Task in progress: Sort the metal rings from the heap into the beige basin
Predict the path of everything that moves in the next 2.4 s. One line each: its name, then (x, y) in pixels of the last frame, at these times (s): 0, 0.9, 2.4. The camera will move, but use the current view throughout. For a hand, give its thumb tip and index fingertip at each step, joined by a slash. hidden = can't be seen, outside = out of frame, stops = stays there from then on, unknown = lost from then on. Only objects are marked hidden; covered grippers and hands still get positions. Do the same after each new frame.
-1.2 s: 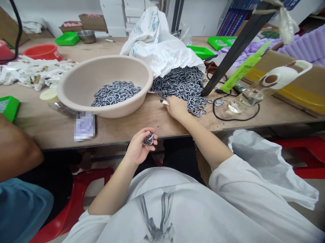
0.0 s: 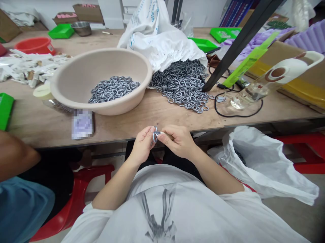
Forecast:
small trimming knife with pale handle: (160, 134) (168, 129) (167, 131)
metal ring: hidden (156, 129) (158, 142)
right hand: (157, 136)/(162, 142) (159, 130)/(163, 136) (159, 135)/(162, 133)

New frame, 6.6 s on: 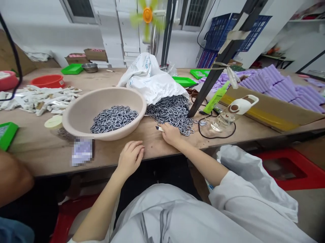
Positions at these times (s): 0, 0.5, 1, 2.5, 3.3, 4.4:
small trimming knife with pale handle: (159, 129) (168, 105) (163, 115) (167, 139) (163, 149) (150, 138)
handful of metal rings: hidden hidden hidden (154, 139) (152, 156) (145, 159)
left hand: (142, 150)/(145, 148) (143, 145)/(142, 138) (164, 138)/(158, 119) (154, 141)/(152, 142) (152, 150)/(154, 160) (146, 154)/(148, 155)
right hand: (163, 129)/(159, 126) (167, 106)/(165, 103) (164, 115)/(159, 111) (159, 138)/(155, 135) (154, 151)/(151, 151) (146, 142)/(148, 139)

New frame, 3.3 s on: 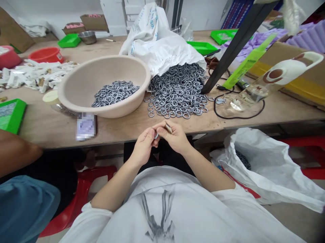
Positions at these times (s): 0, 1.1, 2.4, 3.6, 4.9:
small trimming knife with pale handle: (168, 127) (154, 117) (153, 135) (156, 123) (158, 127)
handful of metal rings: (155, 135) (148, 137) (149, 135) hidden (155, 139)
metal ring: hidden hidden hidden (152, 130) (155, 138)
left hand: (155, 128)/(157, 139) (149, 132)/(151, 134) (151, 129)/(149, 139) (144, 129)/(146, 130) (156, 134)/(153, 145)
right hand: (157, 128)/(154, 129) (150, 121)/(152, 118) (152, 136)/(157, 141) (152, 124)/(157, 130) (157, 128)/(164, 137)

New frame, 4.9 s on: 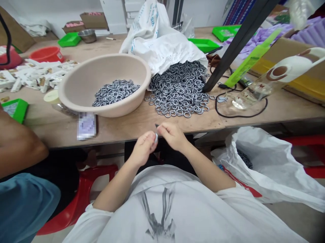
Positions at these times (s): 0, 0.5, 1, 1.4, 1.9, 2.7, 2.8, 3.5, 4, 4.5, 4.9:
small trimming knife with pale handle: (158, 126) (165, 113) (168, 113) (165, 120) (160, 121) (163, 115) (159, 119) (151, 131) (165, 118) (163, 125) (159, 128)
handful of metal rings: (155, 138) (155, 140) (147, 135) (151, 134) (147, 133) (143, 132) (146, 131) (147, 129) (145, 136) (151, 142) (152, 144)
metal ring: hidden hidden (161, 116) (155, 123) (151, 124) (143, 123) (146, 124) (148, 126) hidden hidden hidden
left hand: (157, 133)/(154, 144) (155, 135)/(156, 146) (150, 125)/(151, 129) (152, 123)/(154, 128) (148, 120)/(148, 127) (145, 118)/(145, 129) (147, 118)/(148, 130) (151, 123)/(149, 135) (149, 130)/(151, 127) (155, 127)/(154, 135) (154, 127)/(155, 132)
right hand: (157, 127)/(165, 136) (158, 116)/(162, 119) (159, 111)/(162, 118) (158, 119)/(159, 124) (150, 120)/(151, 123) (158, 116)/(156, 114) (149, 121)/(148, 116) (150, 125)/(159, 133) (162, 120)/(163, 120) (151, 128)/(155, 127) (150, 128)/(151, 128)

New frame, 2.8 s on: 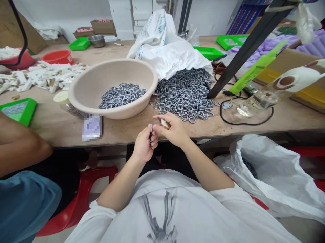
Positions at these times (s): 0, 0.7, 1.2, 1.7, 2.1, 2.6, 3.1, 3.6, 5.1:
small trimming knife with pale handle: (164, 123) (155, 134) (170, 122) (168, 130) (165, 132) (158, 138) (173, 119) (171, 125) (159, 134)
handful of metal rings: (151, 135) (152, 133) (149, 140) (155, 146) (157, 148) (154, 145) (150, 143) stops
metal ring: hidden hidden hidden hidden hidden hidden hidden (160, 127) (154, 132)
left hand: (153, 122)/(153, 134) (157, 127)/(154, 139) (154, 133)/(156, 131) (160, 131)/(159, 139) (159, 131)/(160, 136) (157, 130)/(154, 140) (154, 133)/(152, 140) (159, 128)/(154, 135) (152, 128)/(153, 134)
right hand: (154, 125)/(154, 119) (156, 129)/(163, 138) (167, 124)/(167, 124) (156, 131)/(160, 131) (156, 132)/(156, 132) (155, 141)/(162, 148) (171, 120)/(173, 120) (163, 124)/(162, 128) (156, 137)/(162, 143)

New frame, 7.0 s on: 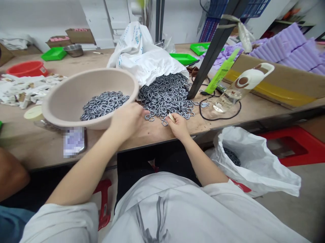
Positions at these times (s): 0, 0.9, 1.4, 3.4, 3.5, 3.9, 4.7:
small trimming knife with pale handle: (171, 117) (160, 131) (159, 126) (152, 131) (152, 135) (147, 139) (147, 117)
metal ring: hidden (154, 138) (152, 136) (146, 140) (146, 139) (143, 137) (139, 140)
left hand: (142, 110)/(140, 111) (160, 133)/(158, 139) (154, 132)/(152, 140) (149, 134)/(147, 146) (148, 133)/(145, 146) (143, 131)/(141, 146) (139, 137)/(142, 133)
right hand: (166, 118)/(168, 122) (153, 135)/(151, 134) (157, 129)/(152, 134) (145, 135)/(145, 136) (142, 137)/(144, 136) (145, 142)/(149, 146) (146, 119)/(147, 121)

